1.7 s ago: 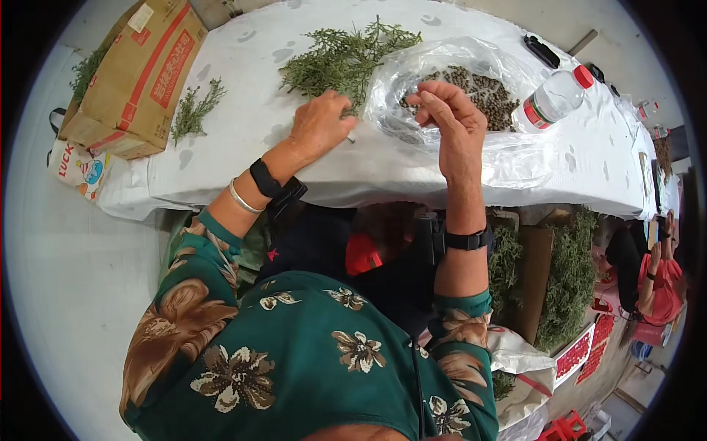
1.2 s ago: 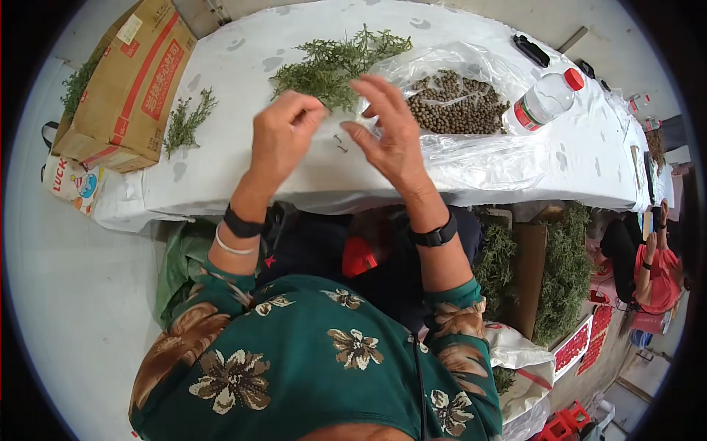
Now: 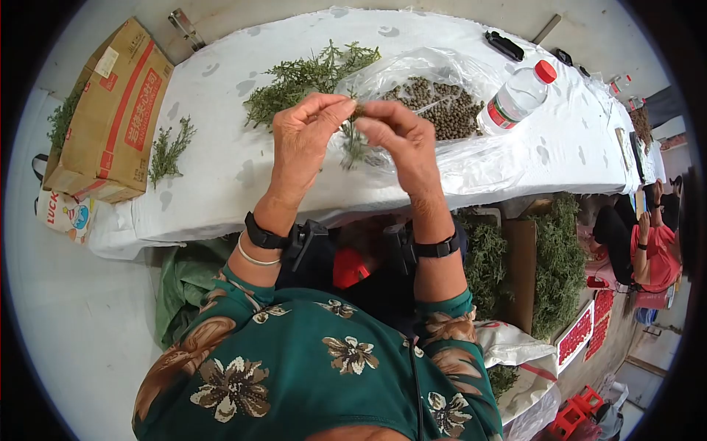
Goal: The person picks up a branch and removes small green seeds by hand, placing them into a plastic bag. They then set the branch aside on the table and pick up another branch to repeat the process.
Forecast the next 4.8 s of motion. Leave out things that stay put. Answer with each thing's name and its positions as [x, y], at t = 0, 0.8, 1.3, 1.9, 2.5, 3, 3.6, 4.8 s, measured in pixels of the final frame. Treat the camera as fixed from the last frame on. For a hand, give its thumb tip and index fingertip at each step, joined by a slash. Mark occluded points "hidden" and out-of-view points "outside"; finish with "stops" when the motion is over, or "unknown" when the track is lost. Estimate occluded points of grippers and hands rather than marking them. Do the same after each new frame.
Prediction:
green leafy sprig: [353, 138] [385, 158] [387, 167] [395, 170] [408, 169] [441, 172] [440, 174] [421, 167]
left hand: [349, 103]/[354, 101] [387, 126]/[387, 120] [388, 124]/[389, 117] [395, 128]/[396, 120] [383, 110]/[384, 105] [384, 113]/[389, 109] [390, 118]/[395, 117] [399, 122]/[410, 116]
right hand: [366, 124]/[362, 115] [406, 118]/[399, 114] [404, 125]/[395, 125] [410, 128]/[403, 126] [426, 127]/[420, 122] [467, 129]/[460, 127] [461, 134]/[455, 132] [430, 133]/[426, 134]

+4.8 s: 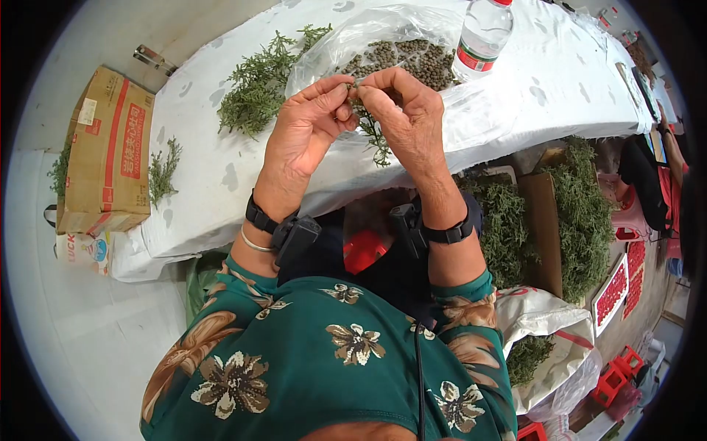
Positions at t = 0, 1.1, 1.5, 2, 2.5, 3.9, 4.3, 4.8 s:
green leafy sprig: [372, 129] [368, 128] [373, 134] [377, 137] [377, 137] [378, 142] stops

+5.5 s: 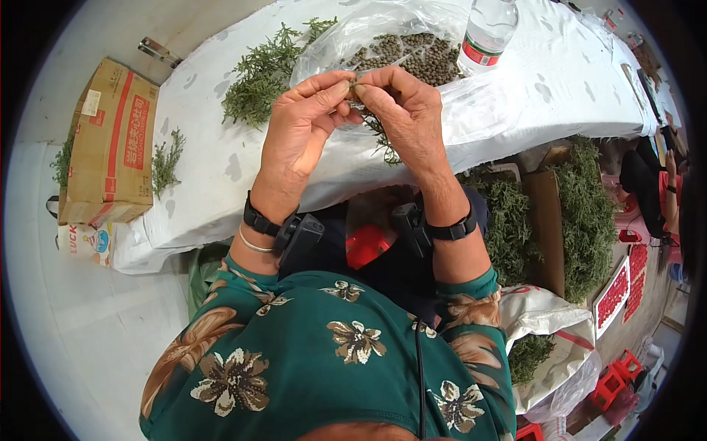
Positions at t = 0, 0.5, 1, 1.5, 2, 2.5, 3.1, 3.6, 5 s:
green leafy sprig: [377, 129] [379, 131] [380, 133] [381, 135] [327, 98] hidden hidden hidden hidden
left hand: [337, 83]/[350, 78] [336, 86]/[349, 81] [341, 88]/[351, 84] [341, 90]/[351, 87] [260, 82]/[273, 77] [128, 150]/[129, 145] [269, 60]/[262, 40] [283, 32]/[273, 23] [271, 107]/[269, 92]
right hand: [367, 87]/[363, 92] [367, 89]/[363, 87] [370, 93]/[366, 94] [369, 93]/[367, 96] [359, 71]/[354, 62] [330, 69]/[327, 62] [346, 71]/[345, 64] [348, 64]/[347, 59] [316, 89]/[316, 77]

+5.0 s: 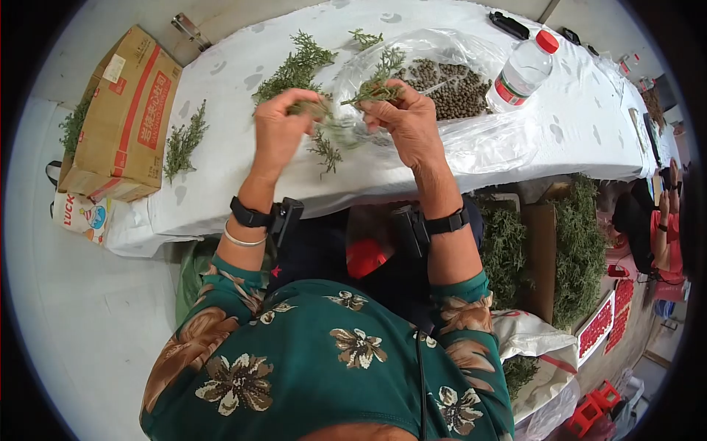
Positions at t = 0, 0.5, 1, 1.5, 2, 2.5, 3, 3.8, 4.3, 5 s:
green leafy sprig: [378, 84] [383, 88] [374, 85] [392, 111] [397, 123] [399, 141] [409, 159] [410, 151] [437, 153] [434, 154]
small green sprig: [325, 147] [350, 150] [350, 150] [336, 140] [325, 133] [368, 154] stops
left hand: [318, 110]/[318, 95] [315, 81]/[298, 62] [373, 102]/[371, 94] [387, 124]/[382, 114] [338, 139]/[328, 119] [342, 98]/[326, 80] [388, 100]/[391, 94] [398, 98]/[398, 96] [387, 103]/[390, 97] [392, 100]/[397, 99]
right hand: [369, 102]/[370, 91] [380, 116]/[376, 104] [398, 107]/[394, 89] [401, 104]/[397, 94] [404, 99]/[403, 92] [407, 102]/[400, 98] [420, 98]/[397, 100] [422, 107]/[416, 105] [466, 109]/[459, 105] [455, 112]/[447, 109]

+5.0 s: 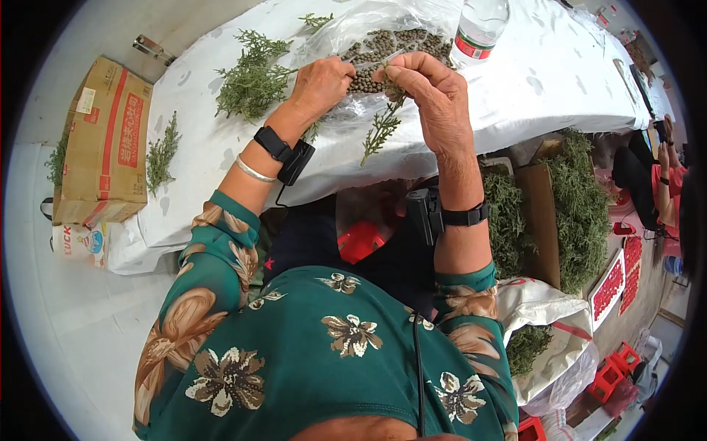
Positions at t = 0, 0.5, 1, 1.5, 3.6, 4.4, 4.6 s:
left hand: [347, 76]/[352, 74] [351, 75]/[354, 74] [338, 54]/[349, 52] [349, 63]/[362, 58] [332, 74]/[346, 64] stops
right hand: [398, 71]/[390, 69] [398, 62]/[389, 62] [392, 60]/[385, 59] [376, 68]/[372, 64] [371, 72]/[370, 71] stops

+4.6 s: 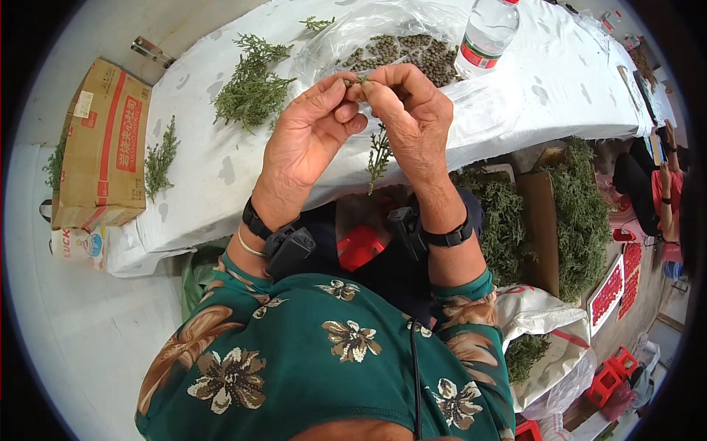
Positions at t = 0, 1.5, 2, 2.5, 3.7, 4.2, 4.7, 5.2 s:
green leafy sprig: [379, 146] [369, 150] [366, 151] [364, 150] [361, 134] [348, 177] [182, 172] hidden
left hand: [333, 83]/[351, 75] [333, 86]/[351, 81] [335, 85]/[351, 82] [337, 85]/[352, 84] [312, 90]/[326, 82] [342, 165]/[341, 144] [190, 196]/[186, 179] [151, 159]/[142, 156]
right hand: [372, 85]/[369, 82] [365, 91]/[370, 87] [368, 92]/[371, 88] [366, 94]/[371, 91] [347, 93]/[346, 74] [332, 134]/[325, 110] [282, 155]/[275, 115] [305, 109]/[301, 99]

